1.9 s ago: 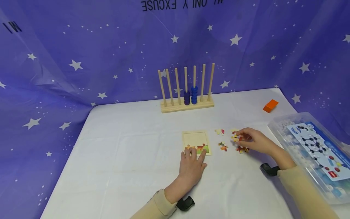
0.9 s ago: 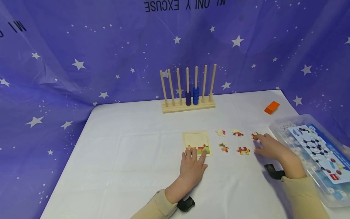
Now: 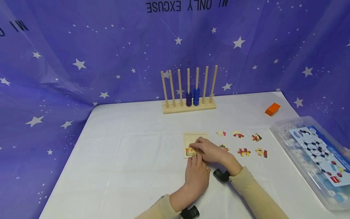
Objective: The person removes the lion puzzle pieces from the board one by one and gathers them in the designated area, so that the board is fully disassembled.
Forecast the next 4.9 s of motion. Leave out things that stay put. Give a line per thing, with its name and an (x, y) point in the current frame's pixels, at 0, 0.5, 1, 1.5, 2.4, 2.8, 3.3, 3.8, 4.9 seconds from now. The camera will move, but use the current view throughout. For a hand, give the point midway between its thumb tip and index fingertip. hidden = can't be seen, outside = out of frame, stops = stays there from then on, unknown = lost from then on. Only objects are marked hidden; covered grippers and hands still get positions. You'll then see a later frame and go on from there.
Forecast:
orange and green corner puzzle piece: (190, 151) (190, 151) (190, 151) (190, 151) (190, 151) (190, 151) (190, 150) (192, 150) (231, 172)
left hand: (205, 166) (208, 172) stops
right hand: (193, 148) (189, 152) (190, 151) (191, 149) (191, 149) (191, 148) (190, 149) (192, 150) (234, 175)

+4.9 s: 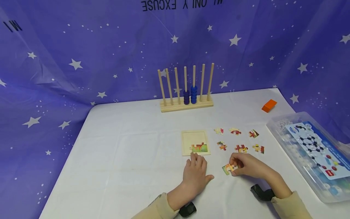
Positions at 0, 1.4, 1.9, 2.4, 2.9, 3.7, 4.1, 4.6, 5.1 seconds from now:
orange and light green edge puzzle piece: (196, 148) (195, 149) (196, 149) (196, 149) (197, 148) (211, 144) (244, 157) (246, 165) (246, 166)
right hand: (231, 171) (197, 151) (197, 150) (197, 151) (198, 151) (214, 148) (245, 162) (250, 170) (250, 173)

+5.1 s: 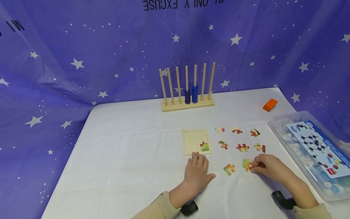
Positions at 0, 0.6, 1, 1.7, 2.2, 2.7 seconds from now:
green and red corner puzzle piece: (205, 147) (205, 147) (205, 147) (207, 146) (225, 144) (270, 161)
right hand: (252, 171) (212, 149) (205, 150) (208, 149) (230, 149) (272, 164)

